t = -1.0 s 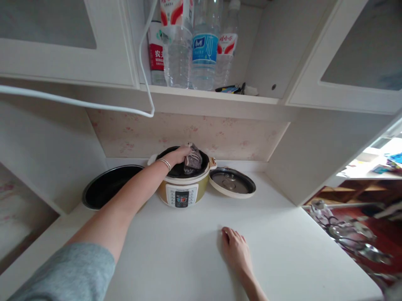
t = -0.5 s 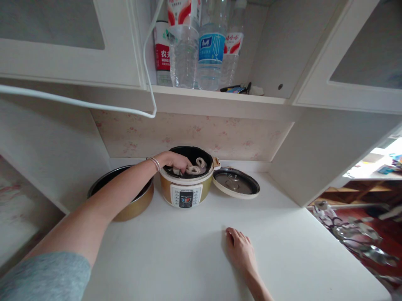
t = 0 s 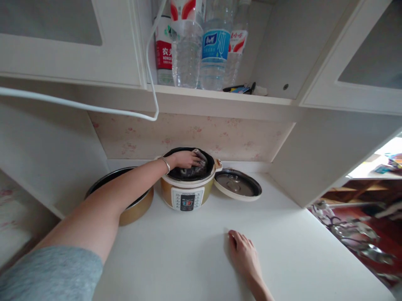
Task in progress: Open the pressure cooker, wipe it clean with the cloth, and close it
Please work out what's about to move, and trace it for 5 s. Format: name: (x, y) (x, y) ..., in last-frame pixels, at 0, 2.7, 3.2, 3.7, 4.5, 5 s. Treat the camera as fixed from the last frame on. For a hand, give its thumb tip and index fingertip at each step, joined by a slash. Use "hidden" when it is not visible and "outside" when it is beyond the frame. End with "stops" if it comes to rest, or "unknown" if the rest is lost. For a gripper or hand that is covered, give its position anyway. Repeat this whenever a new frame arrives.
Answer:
grey patterned cloth: hidden (179, 172) (189, 169) (201, 166) (211, 199) (230, 252)
right hand: (232, 236)/(228, 235) (232, 237)/(228, 237) (233, 237)/(229, 237) (233, 238)/(229, 237) (252, 245)/(241, 235) (265, 244)/(268, 236)

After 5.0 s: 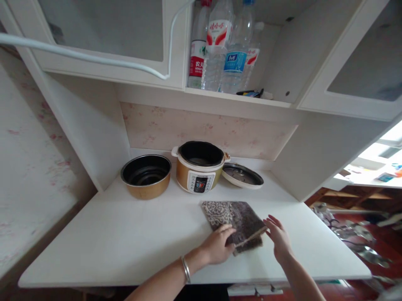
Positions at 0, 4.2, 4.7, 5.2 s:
white and brown cooker lid: (242, 176) hidden (254, 181) (235, 169)
left hand: (236, 247)/(238, 230) (177, 199)/(177, 193) stops

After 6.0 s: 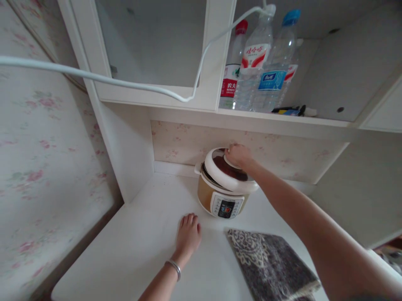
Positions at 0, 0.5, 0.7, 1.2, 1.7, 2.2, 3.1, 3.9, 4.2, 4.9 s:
grey patterned cloth: (270, 264) (270, 264) (270, 264) (270, 264) (270, 264) (270, 264) (263, 253) (215, 144) (220, 155) (235, 169)
white and brown cooker lid: (231, 170) (227, 171) (226, 172) (226, 173) (227, 173) (227, 172) (239, 168) stops
left hand: (198, 224)/(199, 218) (198, 223)/(199, 217) (198, 224)/(199, 217) (197, 222)/(198, 213) (200, 178)/(200, 171) (198, 178)/(201, 171) (247, 264)/(253, 228) (209, 142)/(205, 135) (222, 162)/(215, 160) (268, 188)/(260, 171)

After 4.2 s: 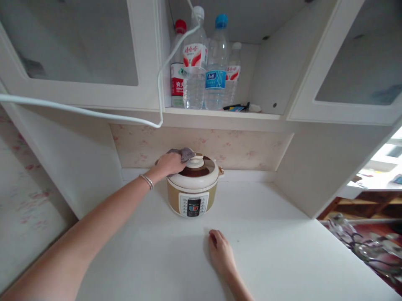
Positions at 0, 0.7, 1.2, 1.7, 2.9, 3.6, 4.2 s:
grey patterned cloth: (182, 155) (198, 167) (205, 162) (178, 172) (195, 180) (198, 151) (187, 171)
left hand: (184, 162)/(179, 161) (227, 181)/(222, 166) (227, 171)/(224, 165) (190, 173)/(188, 165) (217, 187)/(221, 180) (202, 142)/(201, 144) (206, 178)/(206, 174)

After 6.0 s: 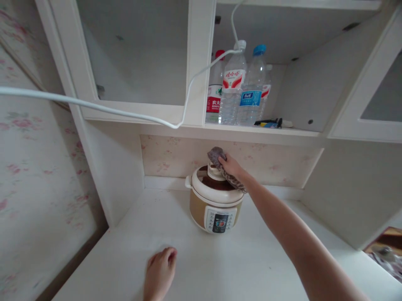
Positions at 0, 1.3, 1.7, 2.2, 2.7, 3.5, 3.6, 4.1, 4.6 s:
grey patterned cloth: (224, 166) (231, 162) (233, 182) (247, 221) (347, 269) outside outside outside outside
white and brown cooker lid: (217, 181) (217, 181) (217, 181) (217, 181) (217, 181) (219, 182) (220, 181) (266, 188) (294, 191)
gold and white pressure cooker body: (216, 210) (216, 210) (216, 210) (216, 210) (216, 210) (218, 210) (220, 208) (264, 216) (291, 218)
left hand: (172, 255)/(176, 254) (173, 255)/(177, 256) (172, 255)/(176, 255) (172, 262)/(175, 260) (171, 258)/(173, 253) (193, 187)/(200, 189) (194, 188)/(199, 189) (237, 191)/(241, 191) (258, 224)/(256, 222)
right hand: (220, 157)/(222, 158) (237, 160)/(237, 162) (235, 191)/(237, 184) (258, 218)/(253, 215) (355, 276)/(357, 279) outside outside outside outside

